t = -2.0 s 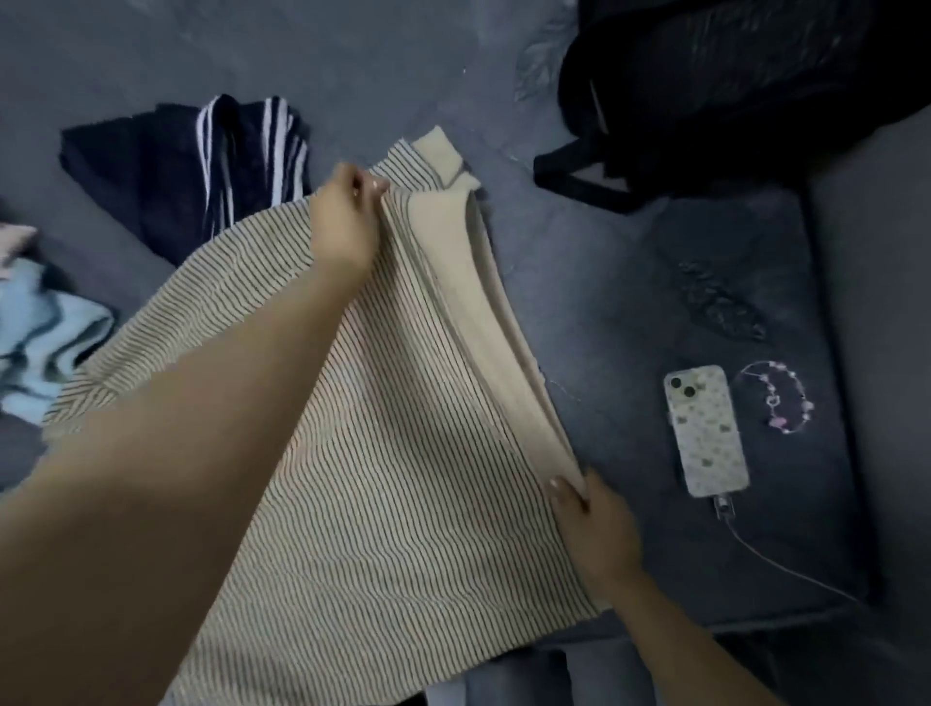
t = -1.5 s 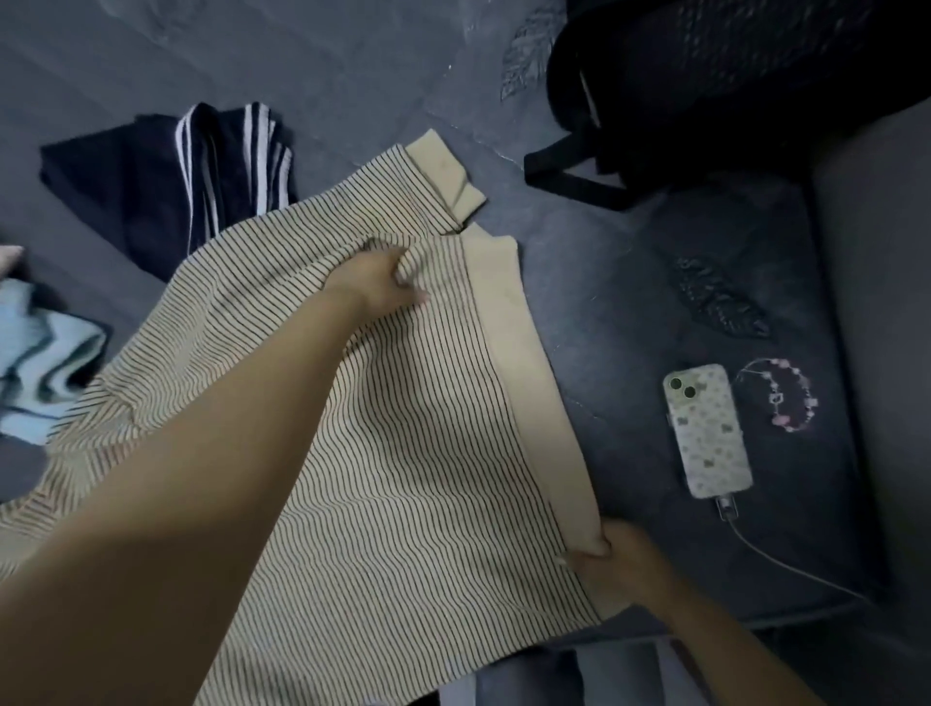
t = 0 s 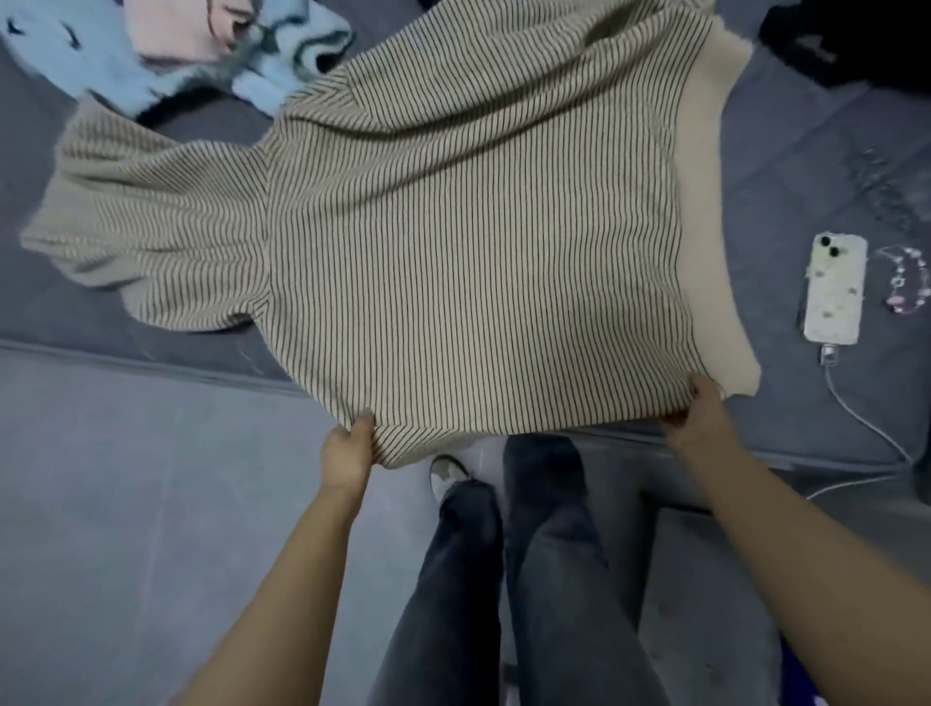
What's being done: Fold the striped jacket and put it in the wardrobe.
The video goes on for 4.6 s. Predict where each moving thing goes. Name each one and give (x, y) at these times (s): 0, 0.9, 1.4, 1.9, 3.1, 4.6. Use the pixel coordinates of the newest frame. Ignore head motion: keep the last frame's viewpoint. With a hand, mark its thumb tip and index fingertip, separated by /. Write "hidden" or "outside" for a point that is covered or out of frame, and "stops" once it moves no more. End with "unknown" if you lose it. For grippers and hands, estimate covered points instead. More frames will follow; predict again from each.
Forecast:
beige striped hooded jacket: (451, 262) (422, 176) (385, 140) (400, 168) (392, 157) (446, 173)
left hand: (366, 413)/(372, 424) (409, 304)/(401, 329) (370, 107)/(391, 103) (370, 219)/(333, 201) (291, 152)/(278, 167) (353, 262)/(321, 267)
right hand: (682, 369)/(674, 372) (551, 326)/(546, 315) (522, 176)/(517, 184) (503, 197)/(496, 216) (615, 105)/(602, 94) (709, 232)/(719, 253)

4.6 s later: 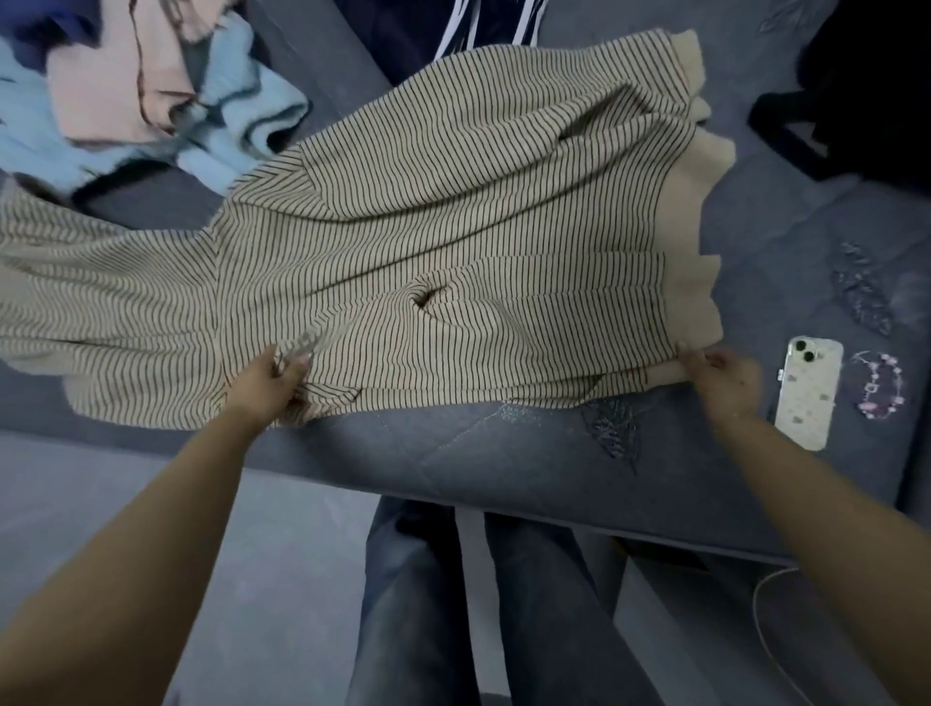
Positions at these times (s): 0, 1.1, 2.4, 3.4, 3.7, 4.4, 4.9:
beige striped hooded jacket: (407, 269) (423, 288) (386, 314) (380, 320) (392, 326) (392, 313) (410, 324)
left hand: (309, 358)/(277, 354) (476, 201)/(476, 155) (362, 247)/(351, 233) (332, 347)/(329, 335) (343, 376)/(372, 316) (323, 247)/(299, 232) (385, 270)/(393, 276)
right hand: (678, 342)/(687, 363) (640, 173)/(652, 115) (584, 88)/(571, 100) (727, 290)/(698, 247) (727, 303)/(701, 280) (667, 273)/(654, 270) (652, 271)/(662, 278)

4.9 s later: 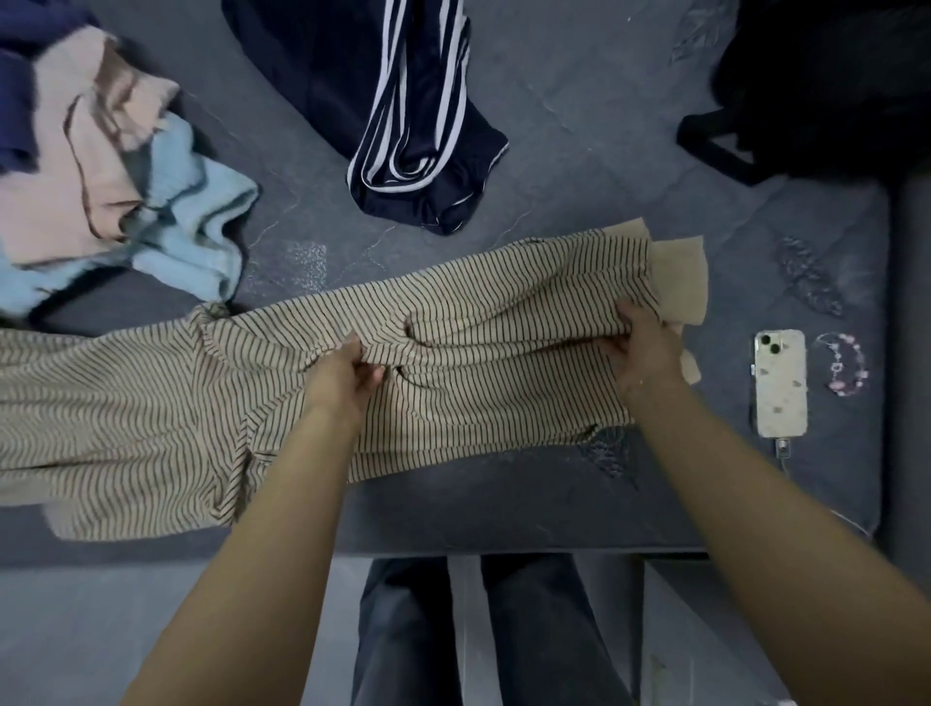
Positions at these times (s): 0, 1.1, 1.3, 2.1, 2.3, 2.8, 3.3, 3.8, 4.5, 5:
beige striped hooded jacket: (393, 378) (379, 370) (378, 368) (357, 384) (357, 384) (309, 400) (460, 362) (466, 371) (454, 369) (475, 367)
left hand: (361, 337)/(369, 341) (531, 336)/(528, 298) (617, 311)/(620, 276) (291, 377)/(304, 366) (40, 445)/(16, 469) outside (444, 466)/(453, 437) (330, 352)/(333, 309) (270, 309)/(272, 302) (335, 324)/(337, 300)
right hand: (617, 299)/(627, 300) (679, 432)/(674, 421) (645, 429)/(646, 429) (407, 441)/(392, 438) (236, 457)/(233, 440) (224, 443)/(212, 436) (506, 393)/(463, 386) (521, 337)/(521, 316) (461, 373)/(472, 371) (565, 394)/(576, 395)

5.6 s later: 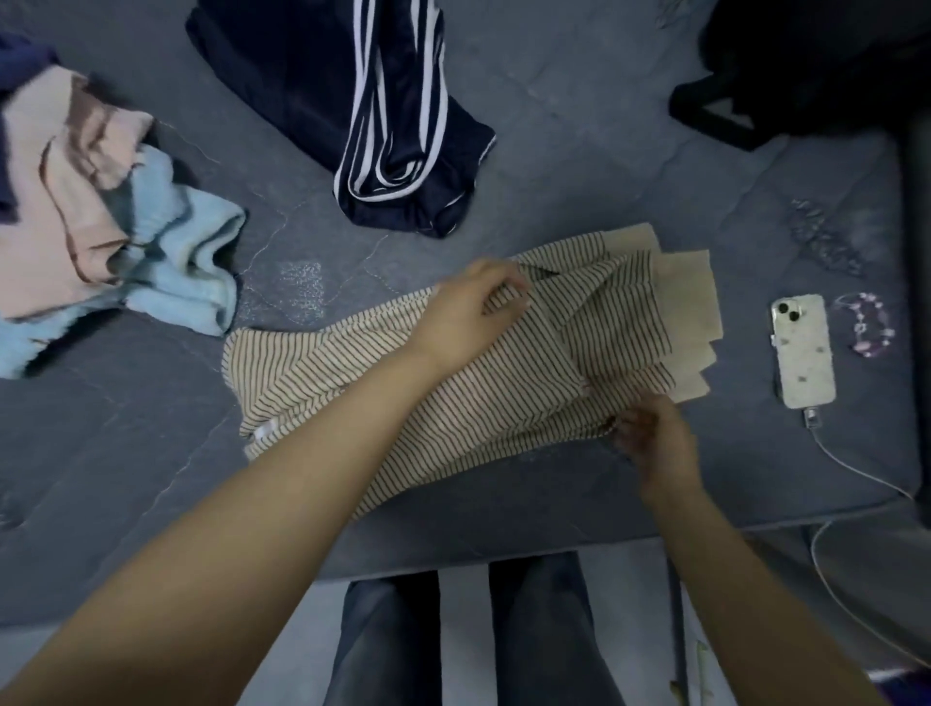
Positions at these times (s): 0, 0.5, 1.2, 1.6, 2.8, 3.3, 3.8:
beige striped hooded jacket: (487, 386) (511, 371) (362, 406) (369, 396) (384, 414) (364, 424) (364, 442)
left hand: (524, 299)/(527, 288) (638, 248)/(619, 247) (194, 376)/(228, 367) (264, 367)/(241, 343) (331, 494)/(296, 473) (286, 507)/(305, 496) (291, 472)/(303, 450)
right hand: (631, 395)/(623, 403) (653, 355)/(654, 347) (295, 529)/(288, 464) (356, 513)/(310, 457) (422, 476)/(446, 437) (405, 475)/(451, 432) (347, 444)/(381, 394)

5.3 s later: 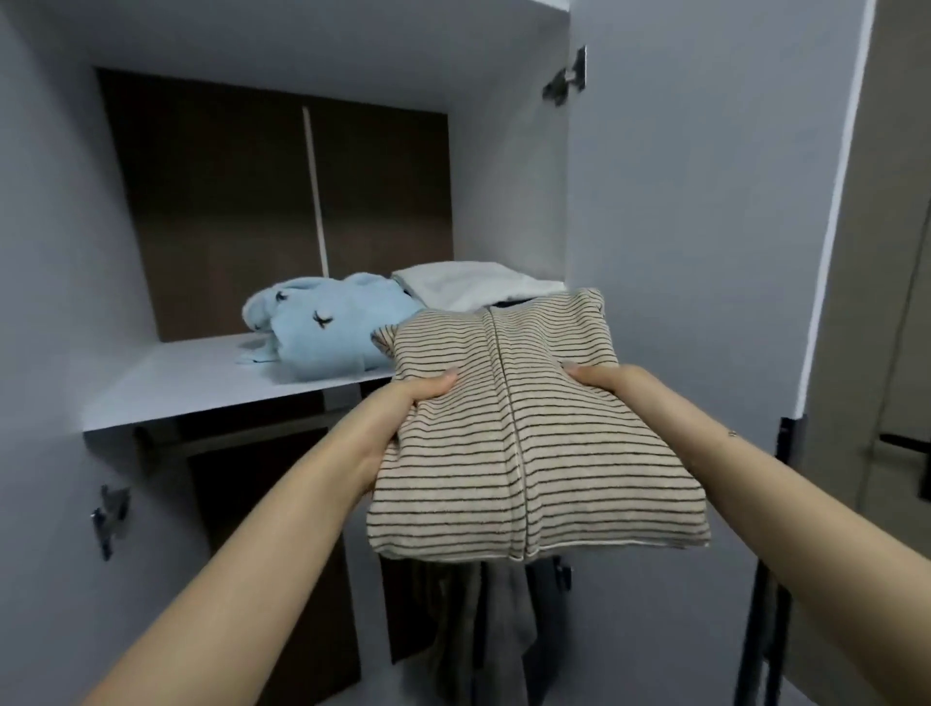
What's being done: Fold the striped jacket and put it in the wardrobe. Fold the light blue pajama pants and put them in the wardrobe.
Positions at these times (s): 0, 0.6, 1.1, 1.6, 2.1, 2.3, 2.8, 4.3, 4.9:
beige striped hooded jacket: (516, 429) (481, 223) (489, 261) (478, 250) (471, 265) hidden hidden hidden hidden
left hand: (461, 385)/(470, 381) (441, 206)/(446, 212) (451, 245)/(451, 254) (450, 274)/(434, 246) (644, 517)/(652, 461) outside unknown
right hand: (560, 365)/(555, 374) (500, 194)/(498, 198) (500, 235)/(505, 237) (515, 258)/(515, 237) (791, 565)/(842, 506) outside unknown

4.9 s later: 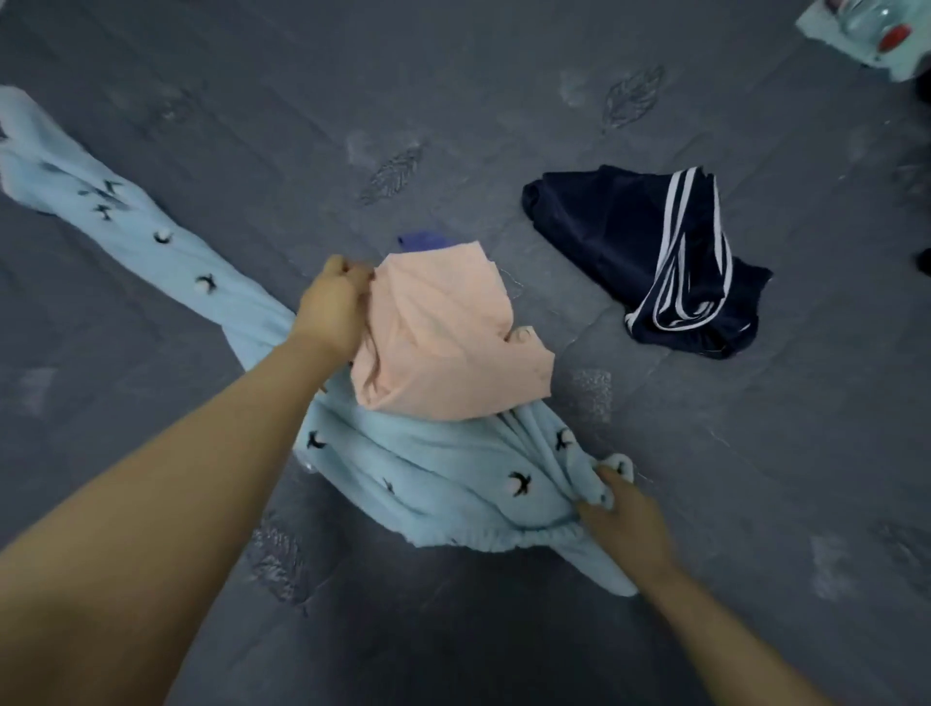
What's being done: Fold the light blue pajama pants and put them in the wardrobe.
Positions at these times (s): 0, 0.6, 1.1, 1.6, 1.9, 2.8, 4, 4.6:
light blue pajama pants: (371, 444) (375, 417) (440, 411) (461, 430) (380, 504) hidden hidden (467, 465)
pink garment: (444, 335) (524, 354) (585, 207) stops
purple garment: (422, 242) (444, 297) (487, 258) stops
left hand: (366, 292)/(371, 285) (487, 394)/(493, 353) (588, 477)/(567, 424) (531, 515)/(541, 491) (511, 527)/(557, 502) unknown
right hand: (582, 500)/(580, 498) (587, 540)/(580, 531) (638, 554)/(641, 536) (686, 567)/(687, 535) (565, 641)/(594, 496) unknown

